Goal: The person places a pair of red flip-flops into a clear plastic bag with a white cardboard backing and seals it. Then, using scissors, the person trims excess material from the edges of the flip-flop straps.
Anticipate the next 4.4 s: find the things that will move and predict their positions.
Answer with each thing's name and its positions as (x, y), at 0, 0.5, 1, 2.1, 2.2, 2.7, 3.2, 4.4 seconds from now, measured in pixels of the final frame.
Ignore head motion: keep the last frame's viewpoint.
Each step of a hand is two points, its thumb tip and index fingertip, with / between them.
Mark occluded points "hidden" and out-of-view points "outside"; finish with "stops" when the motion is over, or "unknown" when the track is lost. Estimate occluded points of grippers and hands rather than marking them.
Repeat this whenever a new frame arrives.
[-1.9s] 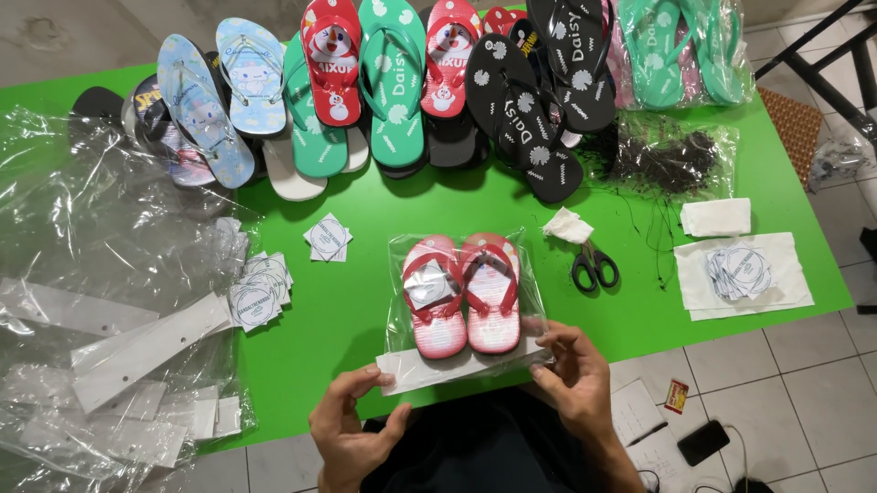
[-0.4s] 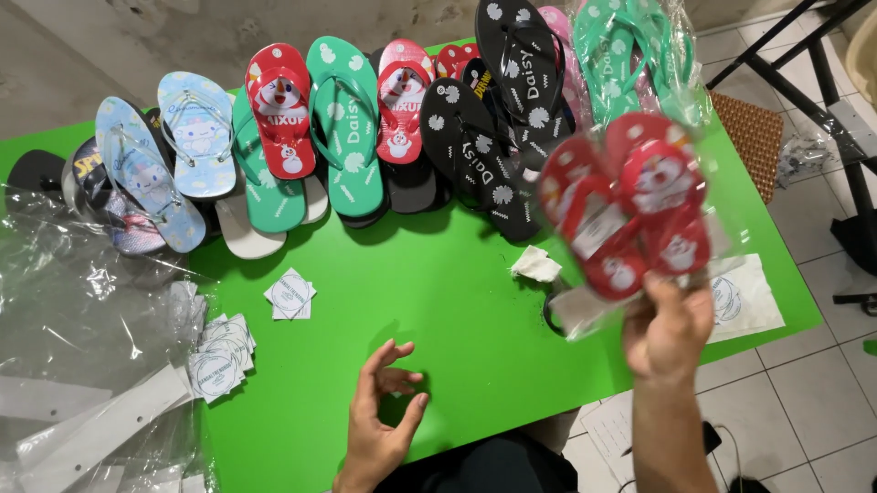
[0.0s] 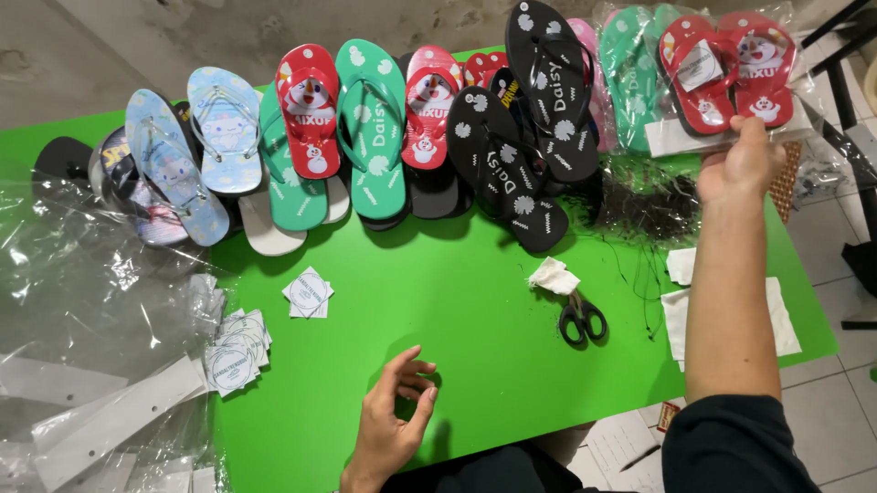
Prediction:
pair of red flip-flops in a clear plastic bag: (726, 78) (684, 61) (679, 62) (665, 64) stops
red Mixue snowman flip-flop: (310, 111) (310, 111) (310, 111) (310, 111) (293, 92) (284, 94) (314, 181) (375, 316)
red Mixue snowman flip-flop: (430, 107) (430, 107) (430, 107) (430, 107) (408, 97) (405, 81) (415, 119) (460, 313)
black-handled scissors: (578, 312) (578, 312) (578, 312) hidden hidden hidden hidden (556, 328)
left hand: (434, 391)/(420, 349) (434, 389)/(431, 360) (434, 390)/(434, 366) (310, 130)/(306, 103) (296, 109)/(292, 85) (264, 74)/(269, 76) (295, 165)/(271, 136) (366, 293)/(358, 257)
right hand: (729, 125)/(755, 120) (687, 104)/(701, 97) (694, 114)/(704, 113) (435, 87)/(419, 83) (436, 81)/(420, 81) (435, 70)/(416, 50) (451, 95)/(433, 84) (573, 327)/(580, 305)

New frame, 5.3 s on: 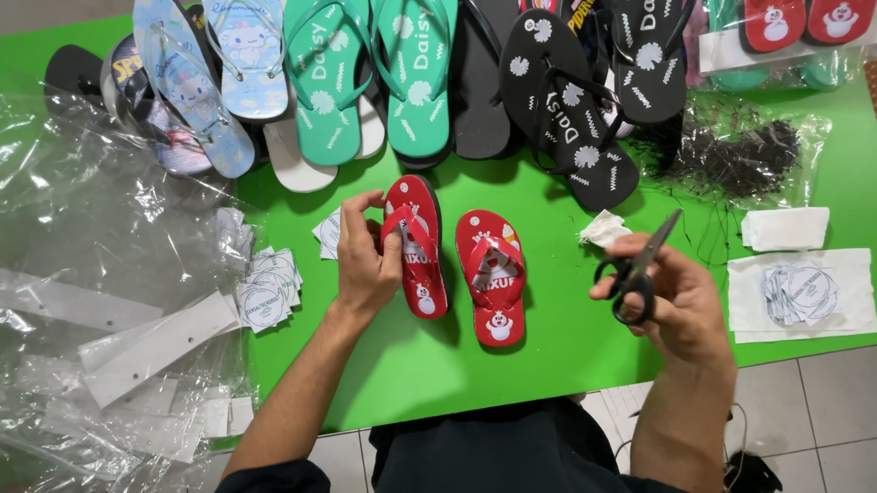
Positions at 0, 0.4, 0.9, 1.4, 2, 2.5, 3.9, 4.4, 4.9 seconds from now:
red Mixue snowman flip-flop: (417, 246) (403, 256) (377, 261) (408, 282) (431, 318) (436, 308) (395, 213) (380, 206) (383, 208)
black-handled scissors: (640, 271) (507, 256) (477, 265) (504, 263) (498, 271) (494, 268) (500, 262) (475, 317) (485, 302)
left hand: (395, 228)/(379, 199) (377, 231)/(383, 193) (380, 231)/(387, 204) (414, 249)/(417, 227) (438, 274)/(446, 279) (451, 274)/(438, 273) (434, 252)/(422, 226) (420, 242)/(410, 221) (420, 248)/(404, 217)
right hand: (631, 301)/(618, 254) (482, 284)/(491, 237) (454, 281)/(470, 247) (467, 278)/(490, 252) (461, 292)/(486, 255) (453, 281)/(475, 247) (475, 281)/(489, 231) (457, 347)/(459, 314) (459, 326)/(464, 299)

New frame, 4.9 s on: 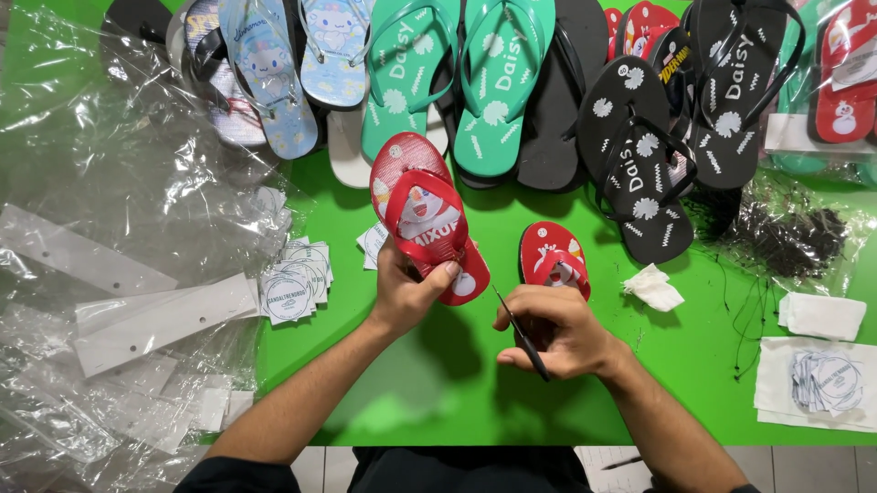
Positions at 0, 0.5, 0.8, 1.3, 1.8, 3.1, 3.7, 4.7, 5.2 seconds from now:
red Mixue snowman flip-flop: (428, 220) (434, 231) (443, 235) (437, 233) (444, 236) stops
black-handled scissors: (521, 336) (504, 322) (502, 320) (505, 321) (498, 323) (501, 323) (500, 319) (496, 328) (501, 318)
left hand: (455, 268)/(443, 233) (454, 271)/(443, 237) (460, 275)/(452, 241) (453, 274)/(445, 241) (456, 277)/(453, 237) (451, 282)/(449, 244) stops
right hand: (491, 356)/(498, 329) (477, 332)/(484, 312) (481, 327)/(490, 312) (478, 324)/(488, 312) (475, 330)/(486, 320) (468, 330)/(488, 321) (474, 320)/(492, 321) (473, 326)/(489, 326) (482, 315)/(495, 323)

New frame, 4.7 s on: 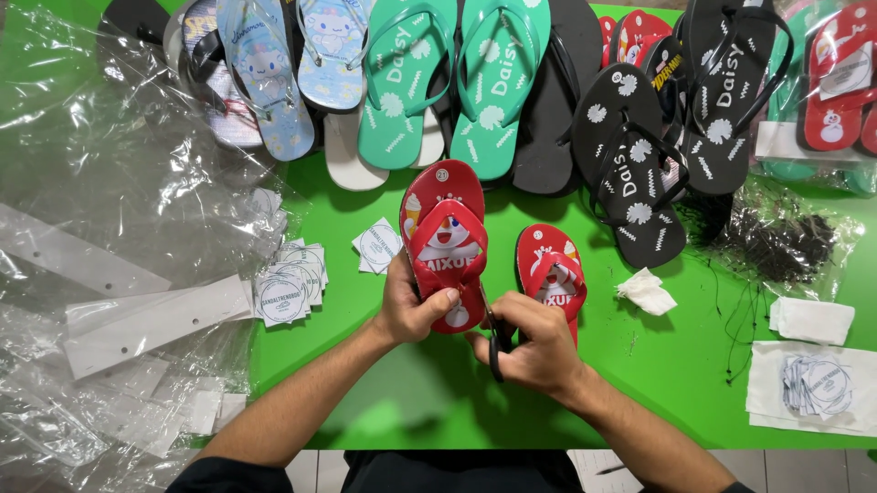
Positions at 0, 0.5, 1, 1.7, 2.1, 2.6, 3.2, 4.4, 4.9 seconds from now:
red Mixue snowman flip-flop: (445, 246) (444, 245) (446, 246) (445, 246) (447, 246) (443, 243) (446, 244) (446, 247) (463, 255)
black-handled scissors: (493, 331) (499, 322) (494, 322) (495, 321) (494, 326) (496, 325) (498, 328) (495, 330) (521, 318)
left hand: (454, 291)/(455, 250) (454, 288)/(452, 248) (454, 289)/(454, 250) (454, 289)/(452, 249) (455, 287)/(454, 250) (453, 284)/(449, 242) (455, 288)/(453, 245) (455, 289)/(456, 248) (451, 294)/(460, 267)
right hand: (470, 330)/(487, 330) (480, 318)/(493, 327) (480, 320)/(494, 327) (479, 318)/(494, 327) (472, 326)/(491, 329) (474, 326)/(493, 328) (475, 327)/(493, 328) (476, 331)/(489, 331) (495, 298)/(504, 302)

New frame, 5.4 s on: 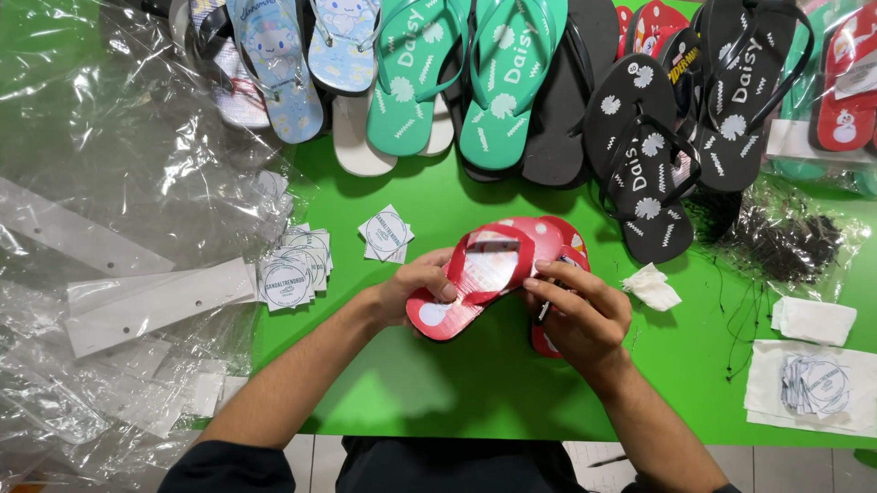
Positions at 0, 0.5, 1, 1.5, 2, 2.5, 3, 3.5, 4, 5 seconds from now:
red Mixue snowman flip-flop: (486, 271) (497, 278) (464, 281) (465, 274) (470, 278) (469, 277) (465, 270) (478, 276) (488, 253) (460, 230)
black-handled scissors: (545, 308) (560, 303) (526, 308) (542, 302) (511, 307) (520, 296) (551, 289) (566, 297) (561, 296) (549, 301)
left hand: (457, 291)/(488, 281) (443, 266)/(451, 296) (487, 288)/(502, 268) (481, 251)/(481, 262) (475, 245)/(474, 242) (481, 253)/(472, 242) (476, 252)/(467, 239) (498, 291)/(478, 280) (472, 270)/(461, 258) (489, 261)/(474, 247)
right hand: (527, 280)/(529, 285) (526, 286)/(548, 284) (493, 317)/(506, 309) (505, 314)/(517, 300) (483, 310)/(497, 299) (500, 303)/(520, 277) (523, 309)/(535, 280) (530, 314)/(542, 299) (523, 304)/(549, 294) (520, 301)/(528, 279)

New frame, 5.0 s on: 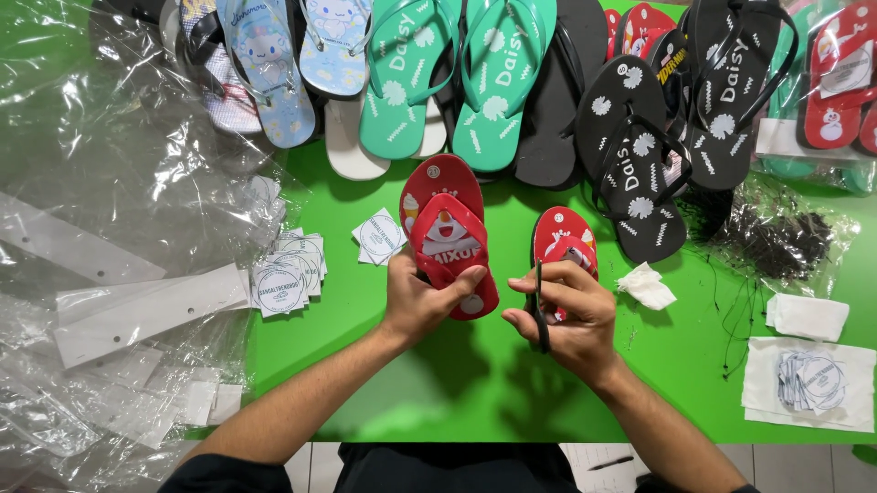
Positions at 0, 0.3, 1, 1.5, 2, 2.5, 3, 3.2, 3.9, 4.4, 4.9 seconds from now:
red Mixue snowman flip-flop: (448, 237) (440, 230) (418, 227) (430, 233) stops
black-handled scissors: (537, 305) (527, 308) (495, 313) (486, 308) (482, 308) stops
left hand: (477, 267)/(462, 254) (471, 261)/(450, 238) (451, 257)/(433, 233) (455, 262)/(443, 238) (452, 260)/(443, 232) (449, 261)/(440, 231) stops
right hand: (508, 306)/(515, 284) (500, 307)/(504, 288) (465, 318)/(479, 312) (462, 310)/(480, 308) (461, 309)/(483, 312) (463, 306)/(482, 311) (462, 304)/(481, 311) (459, 308)/(480, 317) (458, 309)/(479, 317) (449, 314)/(473, 314) (458, 308)/(476, 314)

